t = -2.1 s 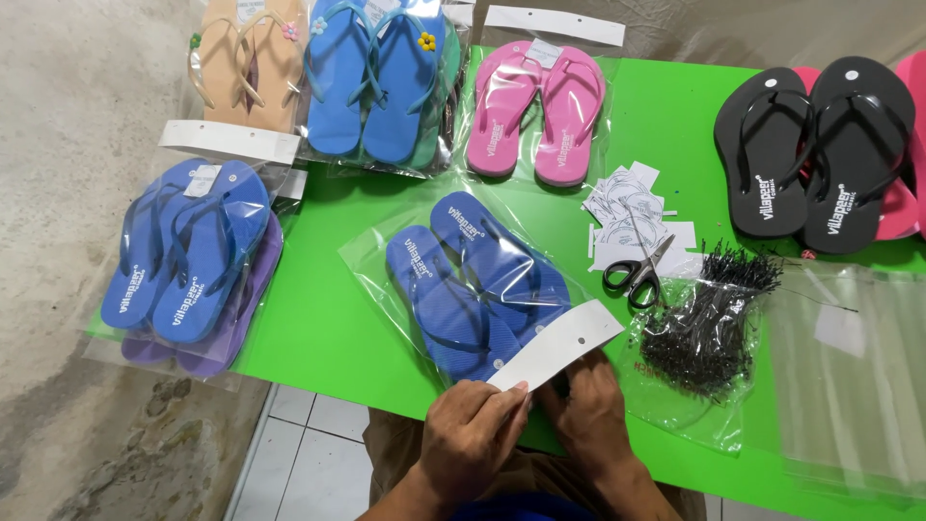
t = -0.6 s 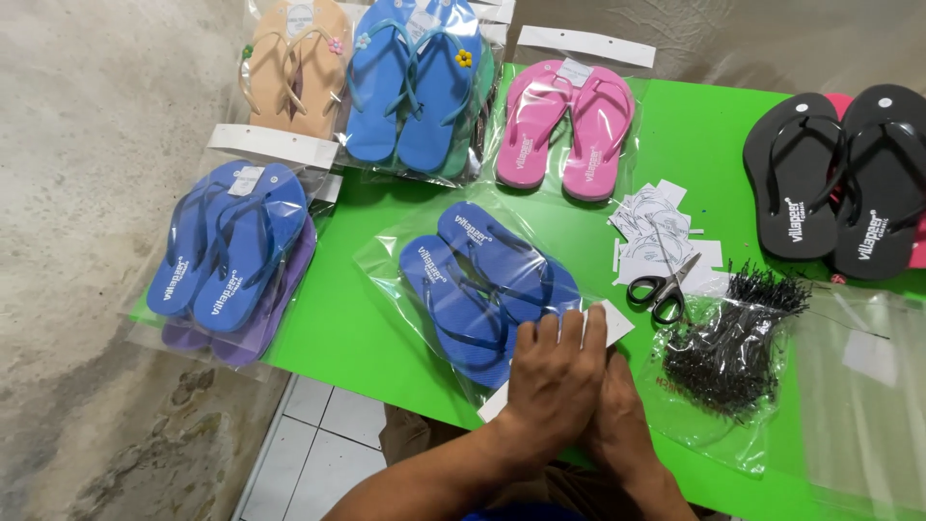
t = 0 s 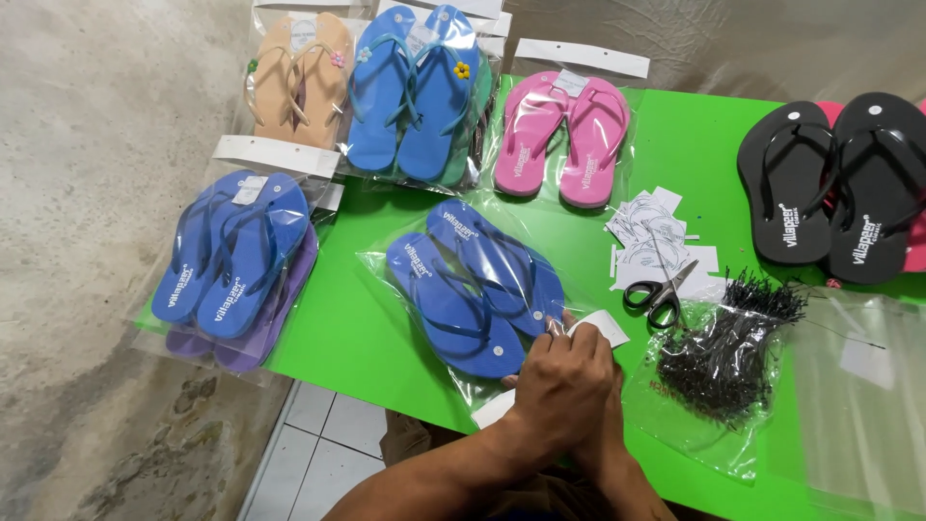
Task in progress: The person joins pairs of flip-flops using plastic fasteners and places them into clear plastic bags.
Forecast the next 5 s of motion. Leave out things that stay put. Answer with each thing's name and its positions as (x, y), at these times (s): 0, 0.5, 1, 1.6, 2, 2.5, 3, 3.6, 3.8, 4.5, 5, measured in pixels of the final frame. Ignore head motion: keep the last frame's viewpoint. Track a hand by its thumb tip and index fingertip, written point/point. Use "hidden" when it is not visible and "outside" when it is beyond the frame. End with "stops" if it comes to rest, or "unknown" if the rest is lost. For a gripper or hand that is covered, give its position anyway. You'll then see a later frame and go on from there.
small white logo label: hidden hidden hidden hidden hidden hidden (712, 250) (790, 300) (754, 357) (641, 366) (638, 368)
left hand: (594, 351)/(593, 361) (543, 332)/(524, 278) (527, 336)/(513, 282) (521, 328)/(483, 273) (604, 265)/(601, 255) (645, 272)/(634, 252) (653, 246)/(644, 247) (660, 294)/(649, 271) (635, 354)/(620, 333) (622, 403)/(588, 368) (605, 385)/(597, 399)
right hand: (543, 390)/(559, 348) (557, 404)/(578, 342) (572, 409)/(567, 403) (595, 416)/(582, 388) (663, 422)/(663, 397) (673, 415)/(673, 391) (671, 417)/(672, 392) (674, 413)/(678, 395) (716, 423)/(693, 404) (638, 363)/(625, 379) (635, 364)/(625, 383)

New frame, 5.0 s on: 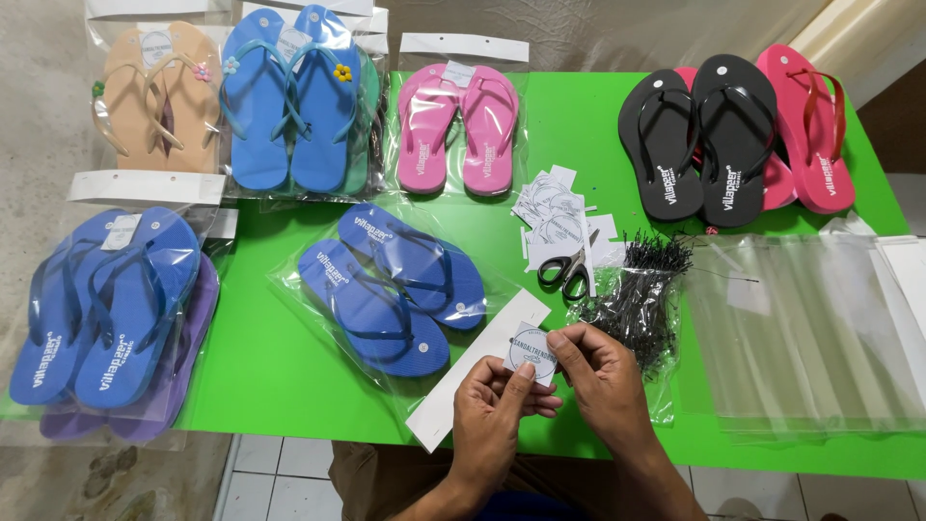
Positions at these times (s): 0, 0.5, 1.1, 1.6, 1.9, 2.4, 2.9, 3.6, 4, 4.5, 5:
pair of dark blue flip-flops: (391, 288) (391, 288) (391, 288) (391, 288) (391, 288) (391, 288) (391, 288) (387, 328) (373, 347) (384, 363) (418, 350)
clear plastic bag with white header: (405, 304) (405, 304) (405, 304) (405, 300) (406, 300) (410, 307) (414, 309) (403, 336) (389, 356) (402, 367) (417, 338)
small white logo label: (532, 353) (534, 356) (530, 411) (520, 403) (493, 377) (432, 330) (441, 345) stops
left hand: (529, 366)/(524, 380) (533, 370)/(528, 387) (535, 425)/(522, 439) (460, 406)/(456, 377) (448, 397)/(443, 392) (457, 408)/(450, 403) (440, 429)/(446, 405) (468, 460)/(474, 449) (495, 417)/(490, 384) (505, 285)/(501, 287) (351, 220)/(352, 226)
right hand: (553, 339)/(548, 359) (553, 338)/(551, 359) (561, 405)/(560, 413) (549, 413)/(551, 428) (516, 387)/(515, 405) (473, 339)/(470, 351) (505, 425)/(501, 444) (511, 320)/(512, 334) (498, 325)/(502, 344) (488, 333)/(496, 347) (511, 317)/(508, 319)

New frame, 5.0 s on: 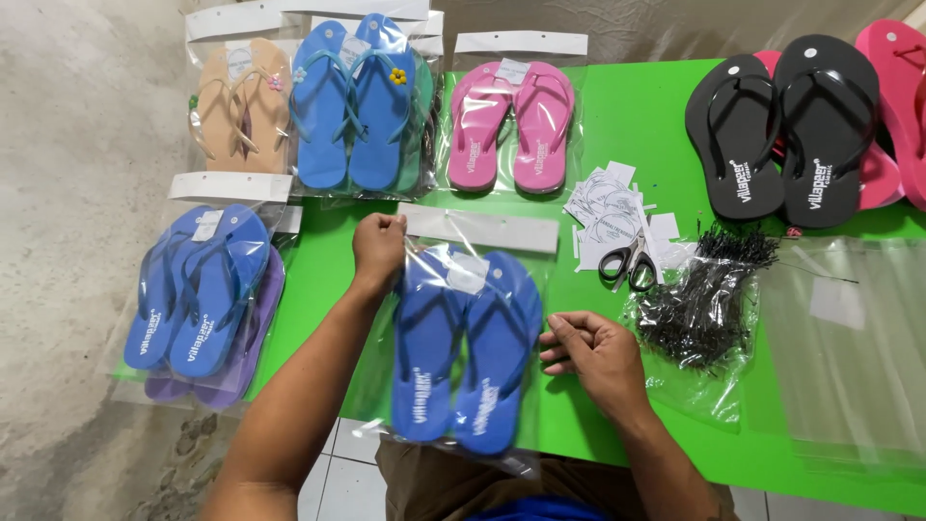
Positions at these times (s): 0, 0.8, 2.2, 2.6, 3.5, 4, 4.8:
pair of dark blue flip-flops: (464, 347) (465, 352) hidden (484, 250) (505, 100) stops
clear plastic bag with white header: (464, 336) (464, 339) hidden (481, 235) (506, 90) stops
left hand: (403, 220)/(404, 225) (393, 253)/(393, 256) unknown
right hand: (554, 319)/(551, 321) (550, 332)/(550, 327) (550, 415)/(539, 387) (578, 411)/(565, 384) (565, 416)/(562, 397) (568, 412)/(564, 400) (640, 349)/(631, 342)

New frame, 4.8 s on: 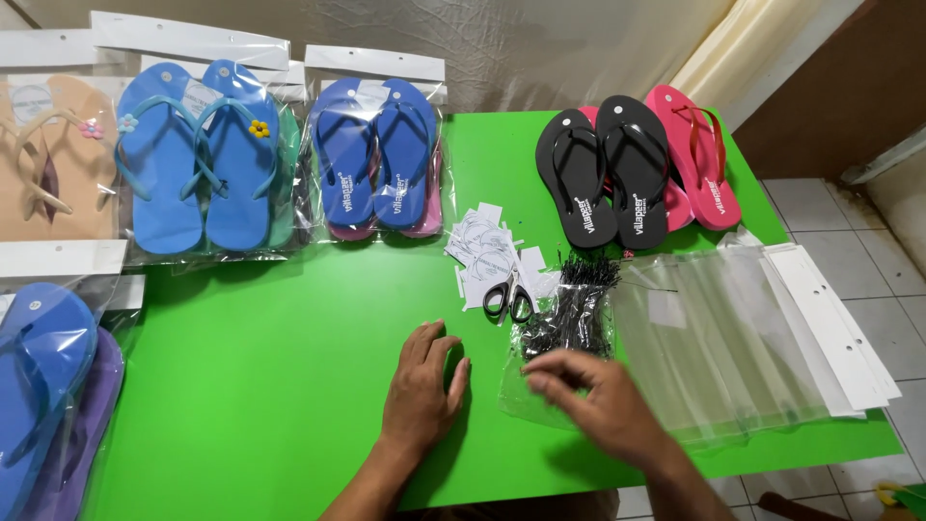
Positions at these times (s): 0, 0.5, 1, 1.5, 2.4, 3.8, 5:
pair of black flip-flops: (603, 172) (606, 167) (715, 97) (571, 301) (354, 378) (353, 367) (355, 364)
left hand: (468, 364)/(457, 342) (476, 361)/(464, 340) (477, 361)/(464, 339) (386, 366)/(377, 349) (311, 405)/(261, 378) (337, 399)/(276, 370) (582, 378)/(579, 334)
right hand: (533, 383)/(524, 376) (592, 170)/(633, 160) (748, 78)/(757, 101) (606, 293)/(621, 300) (430, 402)/(438, 363) (416, 380)/(426, 335) (537, 491)/(527, 487)

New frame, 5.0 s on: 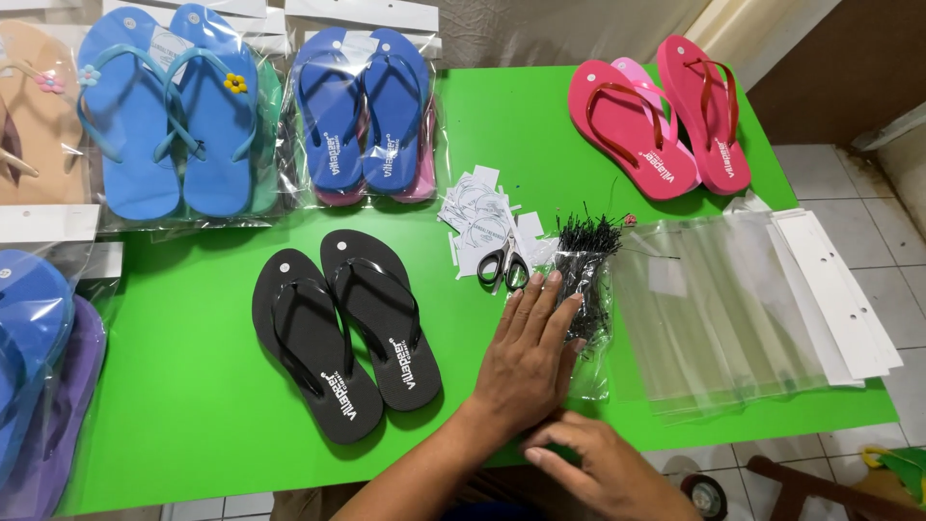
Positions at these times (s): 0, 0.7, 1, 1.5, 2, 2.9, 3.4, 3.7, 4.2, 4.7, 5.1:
thin black plastic fastener: hidden hidden hidden (564, 197) (566, 179) (650, 121) (582, 213) (481, 283) (397, 353) (443, 313) (403, 338)
left hand: (579, 345)/(577, 300) (601, 366)/(595, 310) (602, 368)/(595, 310) (603, 367)/(598, 309) (604, 369)/(595, 308) (606, 372)/(600, 310) (594, 380)/(590, 344) (347, 371)/(356, 357) (326, 336)/(316, 310) (329, 331)/(324, 306) (341, 329)/(334, 300)
right hand: (530, 456)/(521, 452) (570, 212)/(572, 217) (546, 219)/(568, 233) (560, 185)/(578, 198) (564, 171)/(575, 182) (662, 109)/(657, 120) (606, 198)/(604, 206) (517, 274)/(509, 278) (419, 372)/(411, 362) (468, 323)/(466, 320) (436, 337)/(430, 331)

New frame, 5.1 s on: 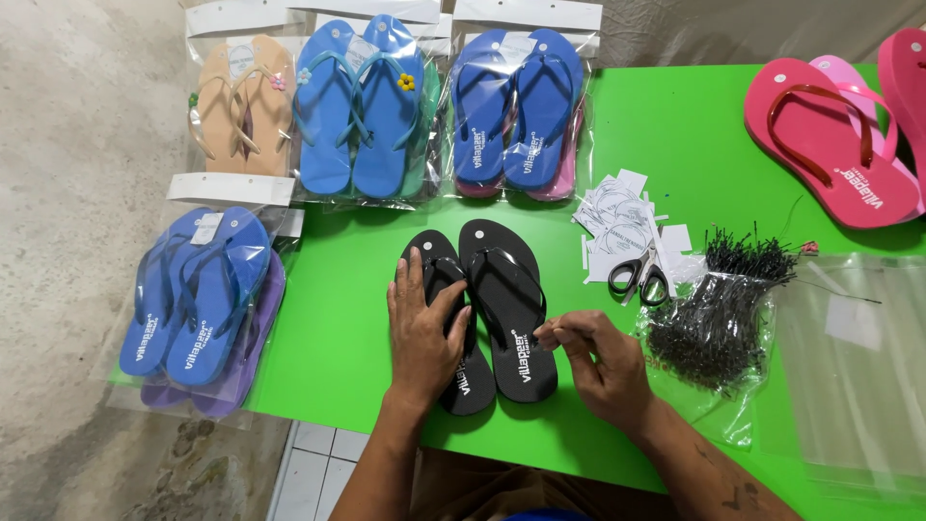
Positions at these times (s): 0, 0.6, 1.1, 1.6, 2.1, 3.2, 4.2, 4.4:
thin black plastic fastener: (527, 330) (521, 332) (538, 329) (503, 306) (496, 306) (476, 303) stops
left hand: (467, 311)/(464, 284) (461, 299)/(454, 275) (455, 298)/(449, 274) (458, 299)/(456, 279) (459, 291)/(449, 287) (466, 316)/(469, 301) (477, 307)/(474, 302) (477, 308)/(475, 302)
right hand: (559, 335)/(554, 329) (542, 334)/(530, 331) (562, 339)/(550, 341) (539, 328)/(533, 339) (532, 328)/(528, 333) (491, 304)/(485, 300) stops

